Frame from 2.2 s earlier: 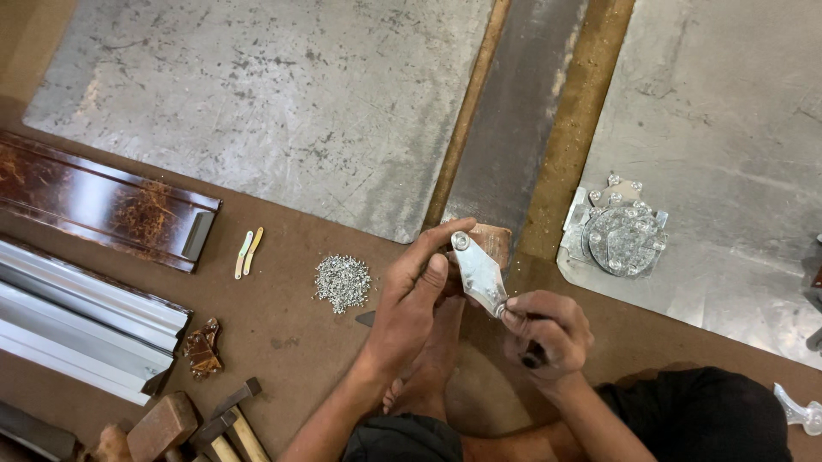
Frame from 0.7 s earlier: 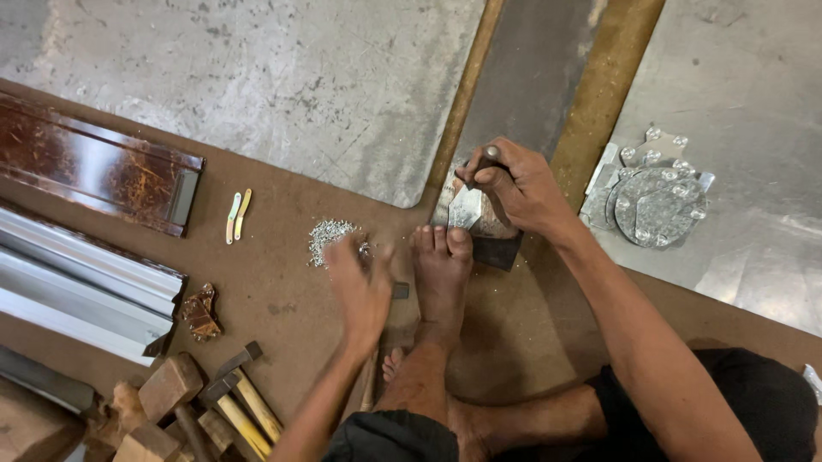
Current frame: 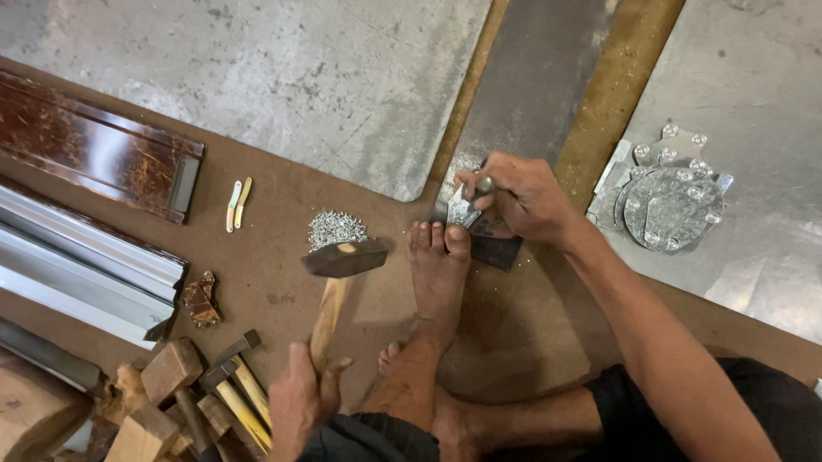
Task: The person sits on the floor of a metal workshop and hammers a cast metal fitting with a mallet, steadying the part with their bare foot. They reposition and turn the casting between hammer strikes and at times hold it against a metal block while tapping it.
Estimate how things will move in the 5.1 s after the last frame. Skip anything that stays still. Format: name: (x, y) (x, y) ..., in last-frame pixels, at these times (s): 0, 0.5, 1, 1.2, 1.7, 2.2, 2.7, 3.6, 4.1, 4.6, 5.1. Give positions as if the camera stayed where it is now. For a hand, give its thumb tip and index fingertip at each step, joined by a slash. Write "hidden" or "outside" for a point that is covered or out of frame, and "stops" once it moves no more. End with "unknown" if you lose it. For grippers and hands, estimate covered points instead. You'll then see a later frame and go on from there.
steel hammer with wooden handle: (331, 305) (415, 259) (421, 260) (418, 238) (420, 228) (424, 230) (424, 233) (426, 209) (427, 208) (359, 242) (350, 355)
steel punch: (483, 187) hidden hidden hidden hidden hidden hidden hidden hidden (495, 146) (489, 156)
left hand: (464, 208)/(455, 196) (358, 316)/(349, 265) (363, 298)/(360, 249) (363, 301)/(370, 242) (362, 301)/(366, 240) (362, 296)/(369, 231) (359, 286)/(369, 230) (363, 274)/(367, 220) (362, 273)/(371, 223) (452, 198)/(443, 189) (393, 256)/(405, 215)
right hand: (474, 196)/(474, 190) (476, 223)/(473, 204) (473, 220)/(488, 206) (476, 201)/(462, 176) (482, 193)/(473, 189) (492, 182)/(464, 173) (479, 186)/(467, 173) (486, 172)/(478, 159) (490, 173)/(481, 155) (490, 146)/(490, 155) (481, 160)/(484, 167)

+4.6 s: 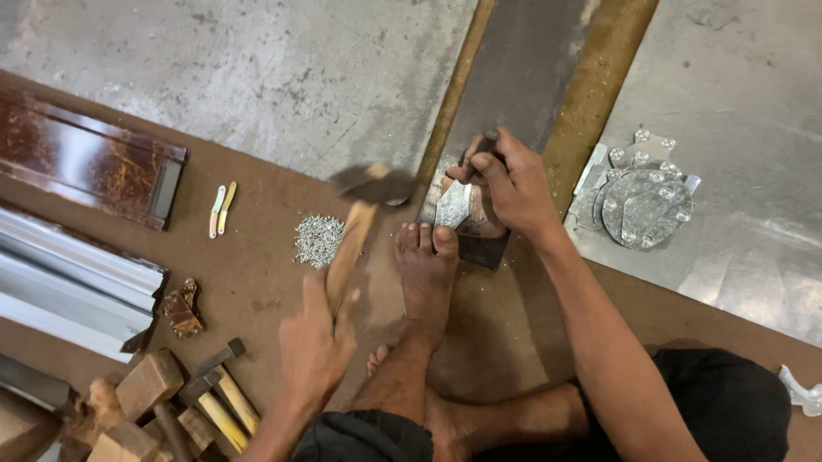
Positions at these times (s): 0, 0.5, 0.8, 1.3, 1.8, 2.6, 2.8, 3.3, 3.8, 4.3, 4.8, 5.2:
diamond-shaped silver metal fitting: (453, 204) (453, 204) (464, 214) stops
steel hammer with wooden handle: (351, 244) (343, 357) (343, 357) (353, 321) (345, 324) (395, 235) (394, 247) (400, 226) (388, 230) (388, 232) (384, 266) (387, 245)
steel punch: (480, 150) (475, 159) (467, 152) (467, 190) (459, 195) hidden hidden hidden (458, 200) (462, 197) hidden hidden
left hand: (441, 199)/(432, 191) (384, 258)/(395, 217) (435, 239)/(454, 217) (454, 239)/(459, 207) (354, 329)/(338, 302) (349, 291)/(347, 249) (361, 282)/(358, 244) (354, 273)/(353, 234) (353, 281)/(346, 238) (350, 281)/(346, 238) (355, 285)/(350, 236) (354, 275)/(353, 240)
right hand: (476, 150)/(476, 158) (467, 164)/(470, 170) (465, 158)/(469, 164) (455, 197)/(457, 189) (453, 199)/(449, 188) (460, 204)/(455, 191) (470, 191)/(459, 182) (454, 202)/(450, 189) (454, 203)/(463, 195) (453, 198)/(465, 193) (453, 216)/(455, 189) (464, 185)/(452, 179)

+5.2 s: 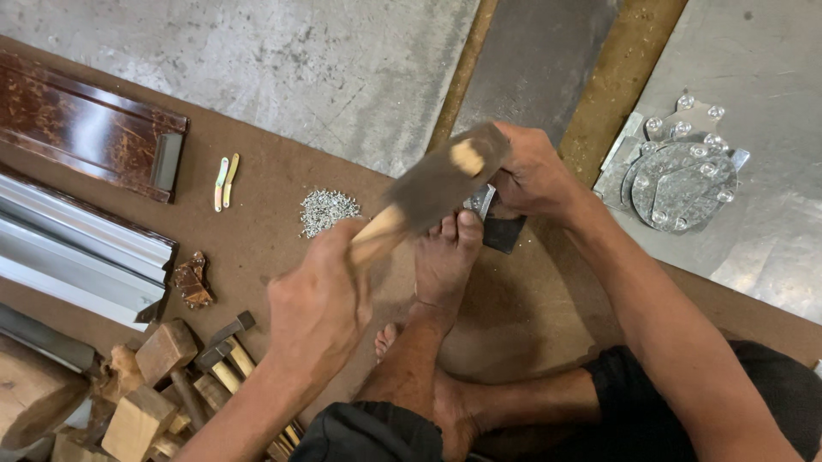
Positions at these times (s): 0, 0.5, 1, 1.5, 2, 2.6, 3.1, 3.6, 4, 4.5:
steel hammer with wooden handle: (392, 225) (401, 209) (396, 209) (400, 202) (412, 199) (412, 225) (409, 197) (387, 252) (359, 242) (368, 311)
steel punch: hidden hidden hidden hidden hidden hidden (482, 162) (493, 145) (503, 130) (525, 153)
left hand: (355, 257)/(353, 221) (362, 255)/(362, 206) (360, 250)/(360, 196) (366, 244)/(361, 197) (367, 244)/(366, 199) (373, 263)/(376, 216) (368, 255)/(363, 212) (364, 280)/(356, 242) (370, 254)/(353, 222) (397, 247)/(391, 220)
right hand: (477, 159)/(464, 153) (474, 158)/(464, 148) (482, 155)/(467, 141) (482, 153)/(471, 142) (481, 147)/(471, 133) (465, 188)/(474, 166) (469, 170)/(471, 155) (481, 197)/(477, 149) (498, 136)/(495, 143) (488, 164)/(499, 153)

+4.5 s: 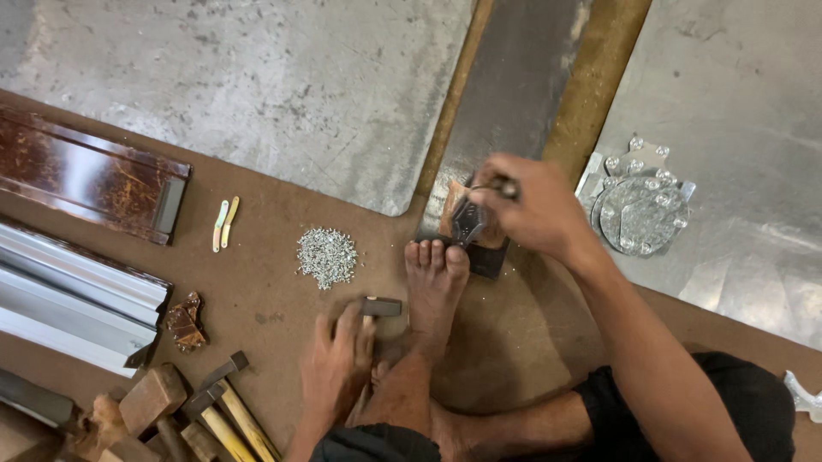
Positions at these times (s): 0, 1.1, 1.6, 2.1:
diamond-shaped silver metal fitting: (467, 219) (810, 405) stops
steel punch: (503, 187) outside (776, 315) (667, 204)
diamond-shaped silver metal fitting: (646, 218) (646, 218) (646, 218) (630, 224)
left hand: (393, 273)/(389, 248) (447, 227)/(458, 191) (446, 222)/(446, 188) (450, 225)/(450, 187)
right hand: (472, 197)/(481, 188) outside (756, 286)/(756, 274) (633, 219)/(659, 204)

